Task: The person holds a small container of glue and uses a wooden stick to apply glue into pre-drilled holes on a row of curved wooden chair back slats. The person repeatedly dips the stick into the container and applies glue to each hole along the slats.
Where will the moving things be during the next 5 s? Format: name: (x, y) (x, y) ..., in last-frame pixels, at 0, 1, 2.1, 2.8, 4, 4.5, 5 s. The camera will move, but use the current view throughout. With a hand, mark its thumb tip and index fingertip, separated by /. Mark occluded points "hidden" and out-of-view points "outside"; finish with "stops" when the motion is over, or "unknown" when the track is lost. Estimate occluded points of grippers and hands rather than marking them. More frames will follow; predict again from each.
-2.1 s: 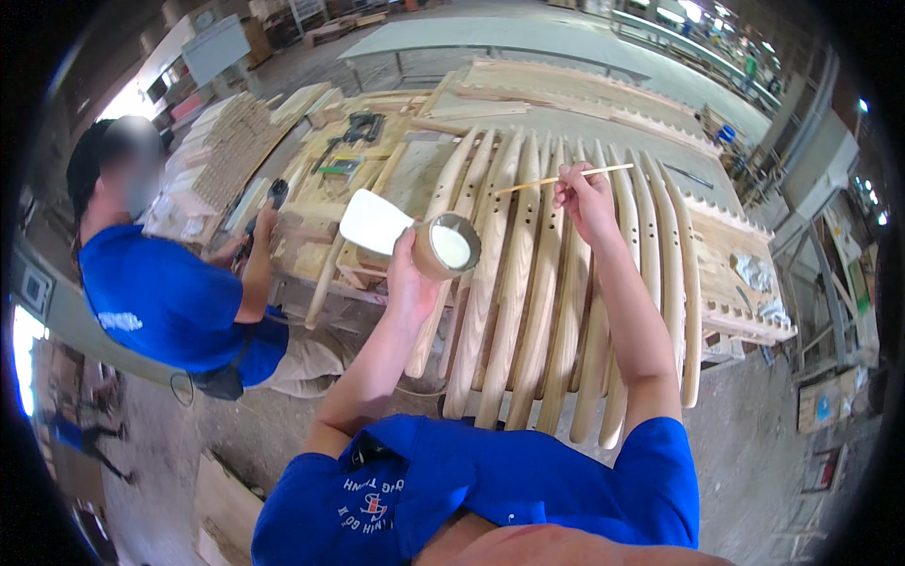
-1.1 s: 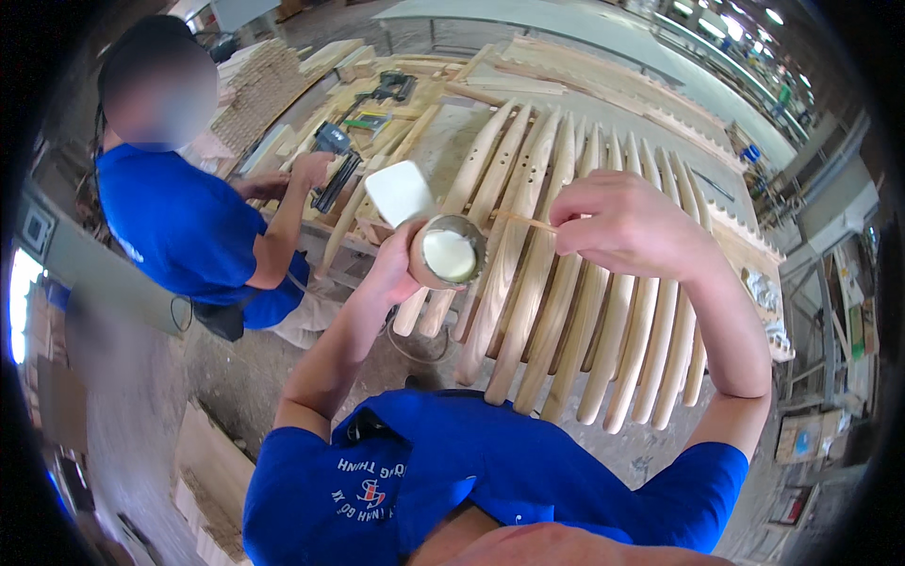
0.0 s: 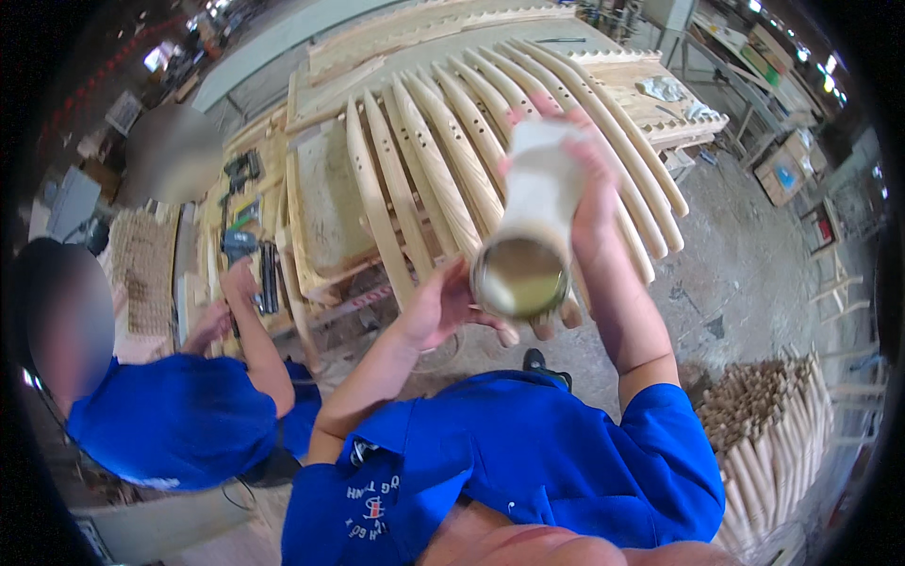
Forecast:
round glue container with white flat handle: (520, 276) (508, 32) (710, 195) (696, 267) (642, 195) (630, 180) (619, 169)
pair of curved wooden slats: (458, 181) (465, 185) (385, 222) (397, 232) (397, 219) stops
left hand: (452, 254)/(498, 265) (471, 318)/(524, 305) (428, 345)/(449, 291) (450, 343)/(478, 327) (450, 341)/(475, 330) (452, 338)/(477, 328) (457, 335)/(478, 327)
right hand: (573, 142)/(567, 113) outside (749, 179)/(736, 160) (743, 235)/(732, 209) (678, 150)/(655, 130) (660, 138)/(640, 122) (644, 127)/(619, 111)

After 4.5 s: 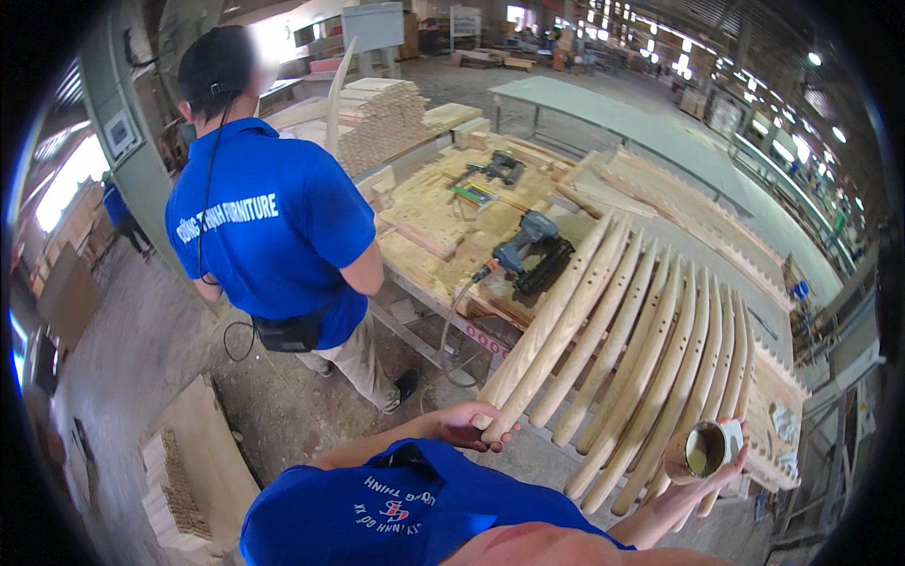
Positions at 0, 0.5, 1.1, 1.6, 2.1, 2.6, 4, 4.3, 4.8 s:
round glue container with white flat handle: (699, 451) (701, 437) (696, 442) (701, 445) (706, 459) (717, 457) hidden hidden hidden
pair of curved wooden slats: (560, 321) (566, 320) (557, 320) (560, 319) (561, 322) (565, 322) (545, 283) (426, 222) (426, 222)
left hand: (500, 416)/(518, 429) (504, 418)/(520, 429) (496, 415)/(515, 429) (498, 414)/(518, 429) (497, 415)/(518, 426) (504, 414)/(524, 429) (492, 368)/(530, 380) (471, 356)/(504, 369) (460, 361)/(471, 370)
right hand: (744, 442)/(744, 420) (743, 424)/(740, 400) (744, 428)/(743, 406) (746, 435)/(744, 415) (748, 451)/(750, 428) (755, 456)/(758, 428) unknown

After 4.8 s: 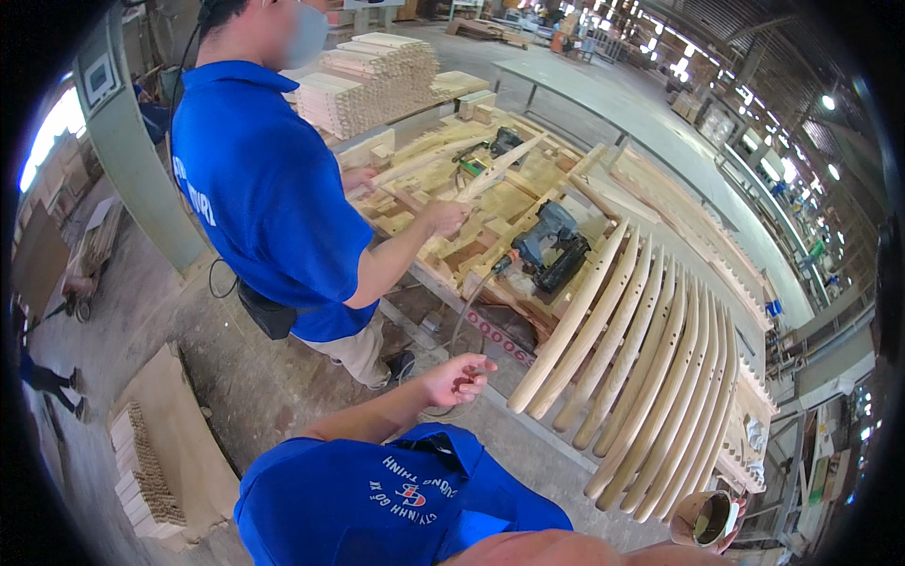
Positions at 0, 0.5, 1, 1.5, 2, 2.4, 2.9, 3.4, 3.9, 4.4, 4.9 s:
round glue container with white flat handle: hidden (685, 529) (712, 420) (694, 349) (725, 287) (723, 285) (737, 281) (727, 280) (723, 277) (724, 285) (726, 289)
left hand: (481, 358)/(492, 368) (475, 371)/(477, 377) (475, 385)/(479, 395) (515, 383)/(510, 383) (505, 403)/(505, 407) (517, 413)/(517, 418) (512, 390)/(507, 395) (515, 420)/(510, 417) (503, 435)/(500, 425) (471, 413)/(470, 400) (414, 338)/(423, 336)

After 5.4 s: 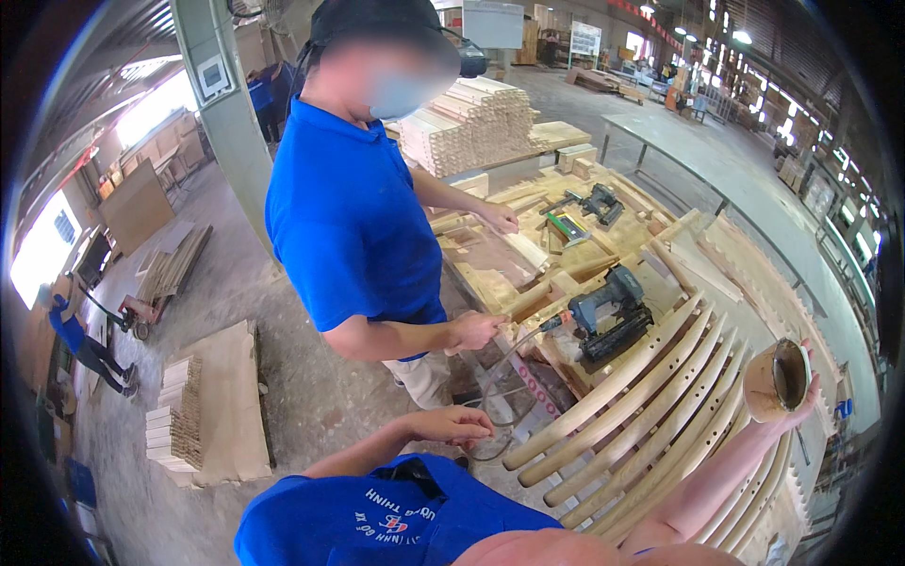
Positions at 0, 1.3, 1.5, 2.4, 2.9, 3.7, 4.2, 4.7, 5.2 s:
round glue container with white flat handle: (779, 379) (781, 377) (770, 373) (615, 440) (549, 373) (537, 424) (534, 400) (569, 351) (575, 366)
thin wooden glue stick: hidden hidden hidden (681, 346) (745, 368) (763, 420) (726, 414) (667, 388) (670, 363)
right hand: (811, 373)/(810, 346) (816, 374)/(816, 347) (815, 371)/(816, 343) (691, 351)/(666, 336) (752, 362)/(734, 347) (731, 425)/(750, 415) (713, 422)/(720, 406) (640, 383)/(640, 373) (646, 368)/(646, 363)

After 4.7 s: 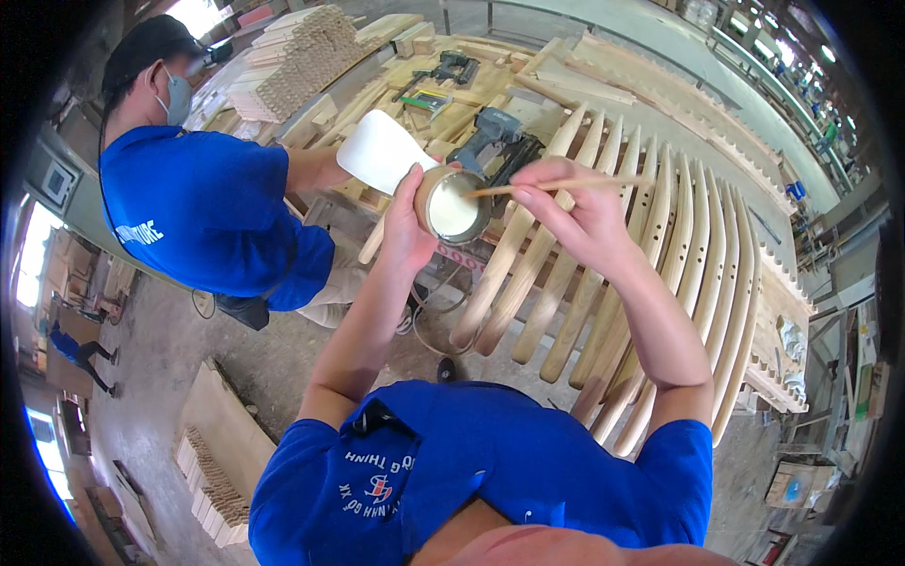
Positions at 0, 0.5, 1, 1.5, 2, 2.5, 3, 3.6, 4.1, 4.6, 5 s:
round glue container with white flat handle: (452, 204) (467, 215) (487, 215) (486, 200) (473, 166) (483, 175) (492, 172) (498, 163) stops
thin wooden glue stick: (557, 185) (555, 164) (548, 174) (543, 165) (541, 162) (534, 130) (541, 130) (547, 126) (554, 130) (552, 124) (560, 140)
left hand: (414, 167)/(440, 158) (424, 187)/(449, 176) (447, 182)/(473, 174) (456, 164)/(484, 162) (440, 147)/(468, 140) (449, 145)/(472, 142) (464, 143)/(486, 141) (471, 133)/(491, 131) stops
right hand: (522, 193)/(518, 183) (530, 178)/(529, 175) (524, 183)/(524, 180) (517, 176)/(519, 177) (518, 167)/(527, 170) (516, 134)/(522, 139) (527, 128)/(530, 138) (533, 124)/(536, 135) (549, 121)/(548, 135) (538, 123)/(541, 131) (557, 132)/(552, 147)

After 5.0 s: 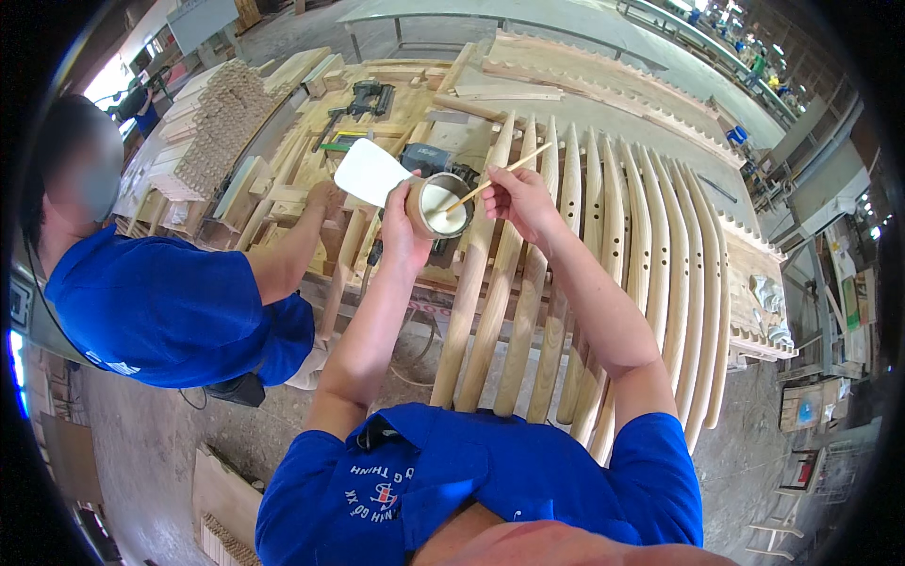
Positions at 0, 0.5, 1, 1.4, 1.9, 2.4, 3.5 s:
round glue container with white flat handle: (440, 205) (446, 196) (460, 178) (457, 183) (455, 188) (447, 182) (431, 286)
thin wooden glue stick: (496, 175) (512, 172) (521, 161) (512, 155) (509, 157) (508, 166) (515, 145)
left hand: (403, 184)/(420, 173) (411, 177)/(430, 168) (422, 162)/(446, 153) (419, 162)/(437, 151) (418, 169)/(433, 160) (411, 166)/(428, 156) (409, 266)/(440, 259)
right hand: (491, 167)/(490, 184) (518, 164)/(517, 172) (531, 154)/(525, 159) (499, 163)/(499, 167) (500, 155)/(502, 165) (521, 158)/(516, 162) (508, 156)/(513, 155)

